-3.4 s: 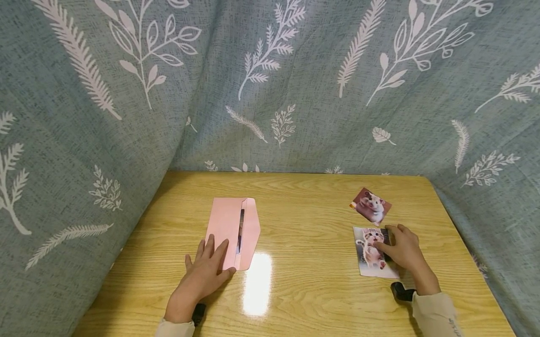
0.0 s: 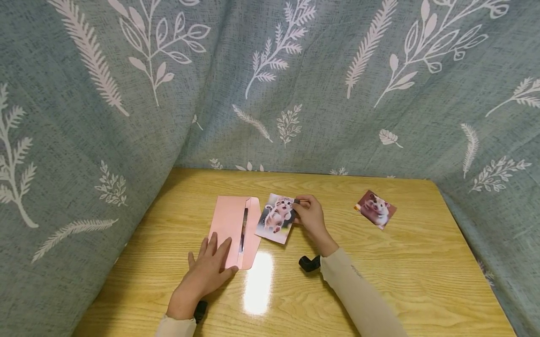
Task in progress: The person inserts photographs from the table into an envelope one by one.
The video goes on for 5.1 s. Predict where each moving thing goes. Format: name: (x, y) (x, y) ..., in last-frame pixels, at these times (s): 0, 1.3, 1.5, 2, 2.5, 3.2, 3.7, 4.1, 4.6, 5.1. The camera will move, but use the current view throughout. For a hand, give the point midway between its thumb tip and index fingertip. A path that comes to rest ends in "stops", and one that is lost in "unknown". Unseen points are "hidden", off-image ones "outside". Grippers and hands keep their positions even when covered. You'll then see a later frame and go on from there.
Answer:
kitten photograph: (276, 219) (258, 226) (256, 228) (251, 230) (248, 232) stops
right hand: (287, 201) (266, 204) (263, 205) (255, 208) (249, 210) (250, 212) (252, 225) (253, 226) (249, 226) (247, 225)

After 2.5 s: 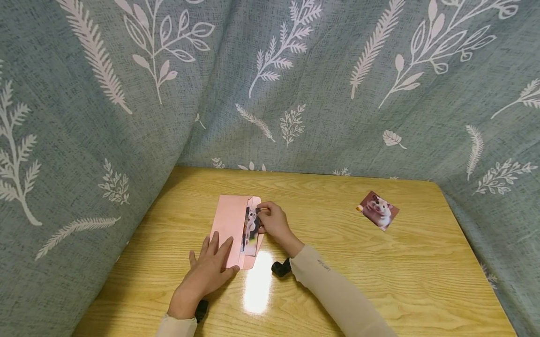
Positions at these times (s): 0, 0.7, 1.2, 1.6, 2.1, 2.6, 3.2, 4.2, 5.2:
right hand: (251, 209) (252, 212) (254, 224) (254, 226) (251, 225) (249, 225) (246, 224) (241, 226) (276, 217)

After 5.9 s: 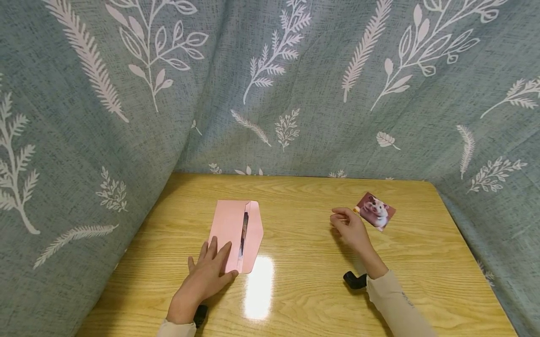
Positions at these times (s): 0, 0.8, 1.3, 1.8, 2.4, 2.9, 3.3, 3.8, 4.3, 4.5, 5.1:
hamster photograph: (375, 212) (375, 212) (375, 211) (374, 212) (369, 212) (355, 214) (335, 214) (315, 219) (298, 220) (290, 219) (274, 218)
right hand: (324, 213) (379, 206) (383, 212) (385, 210) (380, 205) (366, 205) (346, 204) (324, 206) (306, 206) (299, 205) (283, 204)

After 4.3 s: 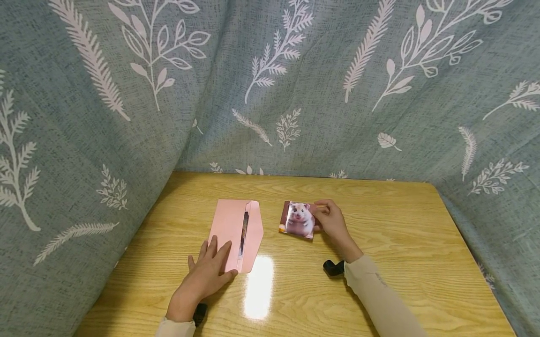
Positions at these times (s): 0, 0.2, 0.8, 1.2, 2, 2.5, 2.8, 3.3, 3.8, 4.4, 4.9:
hamster photograph: (298, 220) (290, 219) (275, 218) (265, 220) (258, 226) (255, 228) (254, 229) stops
right hand: (307, 206) (300, 205) (283, 204) (274, 206) (264, 211) (258, 212) (254, 212) (248, 213) (247, 215) (254, 220) (253, 220)

